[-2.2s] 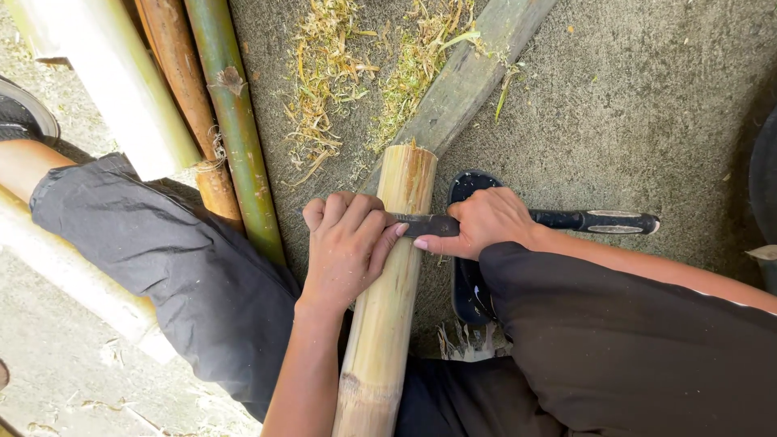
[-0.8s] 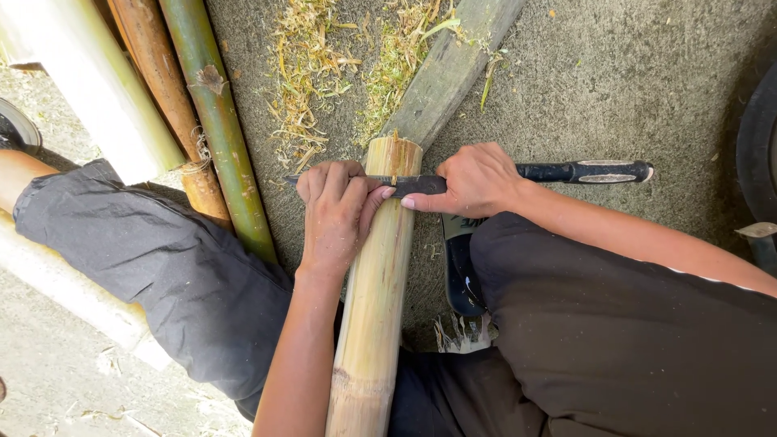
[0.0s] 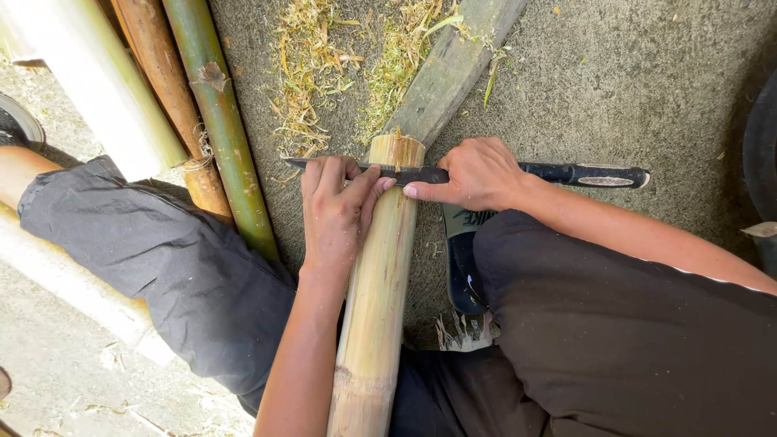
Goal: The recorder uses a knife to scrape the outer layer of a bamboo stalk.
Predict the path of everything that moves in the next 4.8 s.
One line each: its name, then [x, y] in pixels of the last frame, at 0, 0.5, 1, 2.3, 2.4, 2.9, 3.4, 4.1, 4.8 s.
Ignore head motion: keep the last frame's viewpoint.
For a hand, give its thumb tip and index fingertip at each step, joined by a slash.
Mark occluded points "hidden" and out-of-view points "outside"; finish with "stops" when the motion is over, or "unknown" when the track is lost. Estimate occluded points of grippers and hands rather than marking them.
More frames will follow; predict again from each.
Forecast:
long knife with black handle: [435, 175] [432, 172] [430, 170] [430, 152] [429, 152] [429, 150] [431, 134] [433, 217] [434, 197]
left hand: [389, 182]/[376, 168] [388, 179]/[376, 165] [388, 180]/[375, 164] [387, 162]/[375, 146] [387, 159]/[375, 144] [389, 158]/[376, 143] [384, 149]/[372, 130] [379, 232]/[364, 229] [382, 209]/[369, 205]
right hand: [410, 197]/[471, 191] [408, 195]/[467, 187] [408, 192]/[468, 185] [405, 174]/[463, 166] [406, 172]/[463, 165] [406, 172]/[463, 164] [406, 151]/[468, 152] [411, 240]/[465, 224] [412, 219]/[468, 208]

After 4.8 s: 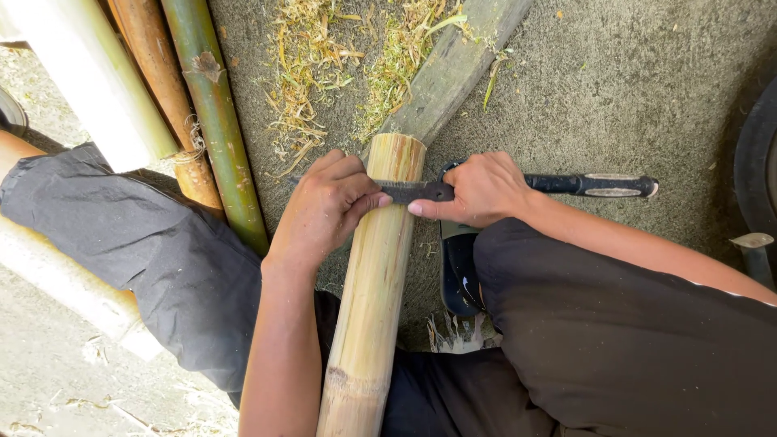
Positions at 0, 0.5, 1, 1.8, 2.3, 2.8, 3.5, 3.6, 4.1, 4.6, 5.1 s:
long knife with black handle: [438, 192] [442, 153] [443, 123] [443, 191] [449, 154] [456, 130] [448, 177] [450, 164] [453, 119] [452, 206] [450, 191]
left hand: [388, 202]/[375, 197] [393, 162]/[379, 156] [388, 132]/[381, 117] [381, 204]/[372, 200] [391, 163]/[385, 155] [398, 134]/[390, 123] [388, 184]/[376, 181] [388, 172]/[377, 167] [399, 134]/[388, 130] [388, 220]/[372, 217] [389, 203]/[372, 199]
right hand: [416, 214]/[471, 204] [418, 176]/[476, 167] [419, 143]/[468, 139] [420, 214]/[477, 203] [424, 178]/[485, 170] [429, 151]/[490, 150] [425, 199]/[483, 190] [424, 187]/[486, 181] [428, 142]/[488, 141] [428, 232]/[484, 218] [425, 216]/[488, 204]

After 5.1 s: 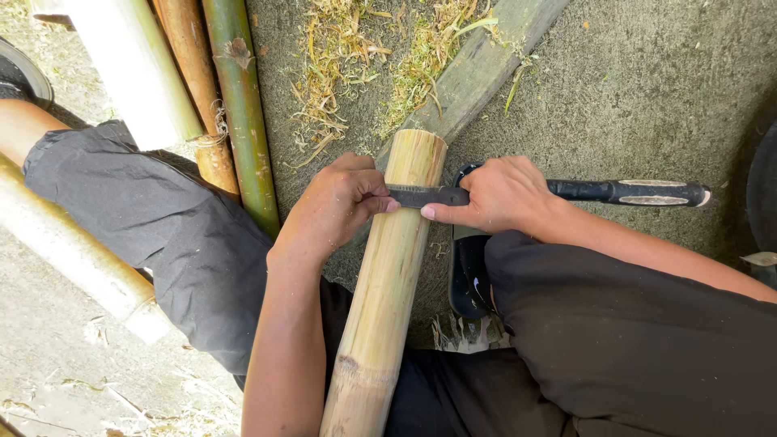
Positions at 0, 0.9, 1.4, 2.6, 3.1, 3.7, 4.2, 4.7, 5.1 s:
long knife with black handle: [455, 197] [462, 143] [462, 182] [464, 177] [459, 172] [463, 130] [459, 184] [461, 182] [465, 160]
left hand: [395, 206]/[378, 202] [406, 155]/[393, 149] [397, 188]/[378, 187] [399, 177]/[380, 176] [397, 178]/[384, 172] [408, 142]/[398, 132] [402, 186]/[387, 178] [409, 181]/[396, 175] [416, 163]/[403, 158]
right hand: [429, 220]/[491, 210] [437, 165]/[501, 158] [435, 204]/[500, 196] [436, 198]/[500, 192] [431, 192]/[496, 192] [437, 153]/[498, 154] [434, 204]/[483, 203] [437, 196]/[482, 200] [439, 177]/[491, 180]

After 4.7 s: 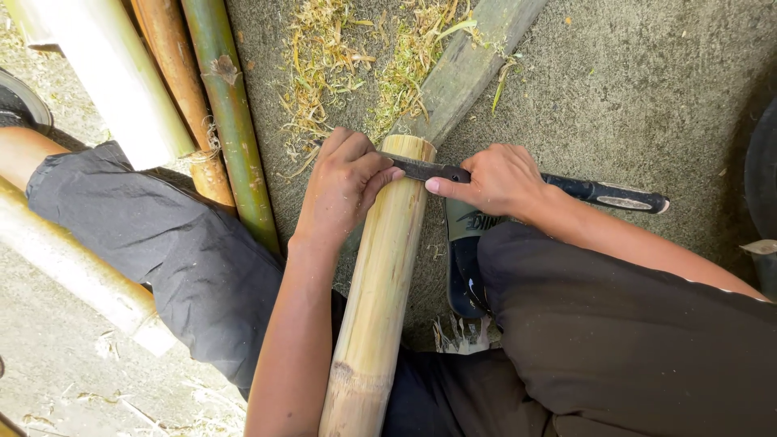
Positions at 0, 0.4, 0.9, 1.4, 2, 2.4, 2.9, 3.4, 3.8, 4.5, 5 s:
long knife with black handle: [454, 174] [458, 153] [450, 198] [454, 174] [458, 157] [455, 195] [456, 162] [457, 189] [461, 183] [453, 170] [438, 232]
pale scraped bamboo stalk: [380, 289] [380, 289] [380, 289] [380, 289] [380, 289] [380, 289] [380, 289] [380, 289] [380, 289] [374, 301] [374, 312]
left hand: [401, 173]/[388, 168] [408, 156]/[395, 152] [392, 203]/[376, 205] [396, 175]/[386, 169] [396, 159]/[390, 152] [397, 197]/[387, 192] [399, 160]/[392, 150] [397, 188]/[384, 182] [402, 186]/[389, 179] [414, 281]/[355, 208] [394, 281]/[355, 270]
right hand: [431, 189]/[478, 193] [434, 171]/[486, 173] [429, 214]/[479, 208] [429, 189]/[470, 189] [432, 169]/[480, 170] [432, 210]/[477, 213] [431, 177]/[478, 181] [433, 206]/[486, 205] [436, 201]/[487, 199] [433, 181]/[482, 195] [417, 253]/[466, 239]

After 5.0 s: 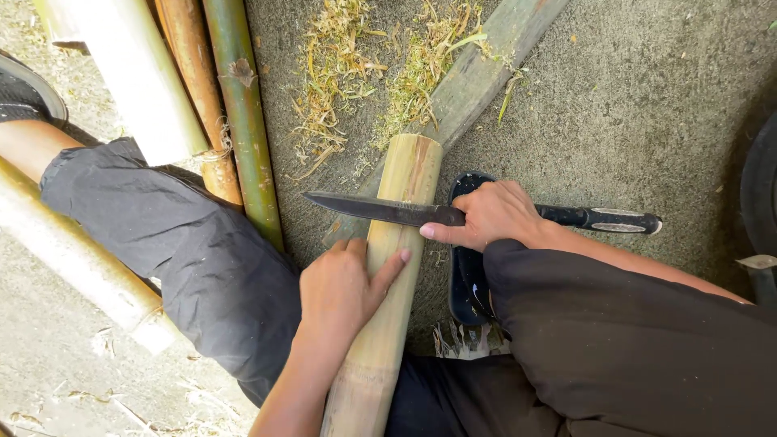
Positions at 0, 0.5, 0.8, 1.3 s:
long knife with black handle: [449, 216] [446, 217] [448, 204] [453, 156]
pale scraped bamboo stalk: [381, 291] [380, 271] stops
left hand: [404, 260]/[365, 248] [396, 229]/[377, 218] [398, 212]/[378, 204] [403, 158]/[389, 152]
right hand: [427, 235]/[476, 226] [423, 240]/[478, 228] [422, 230]/[471, 221] [428, 175]/[484, 175]

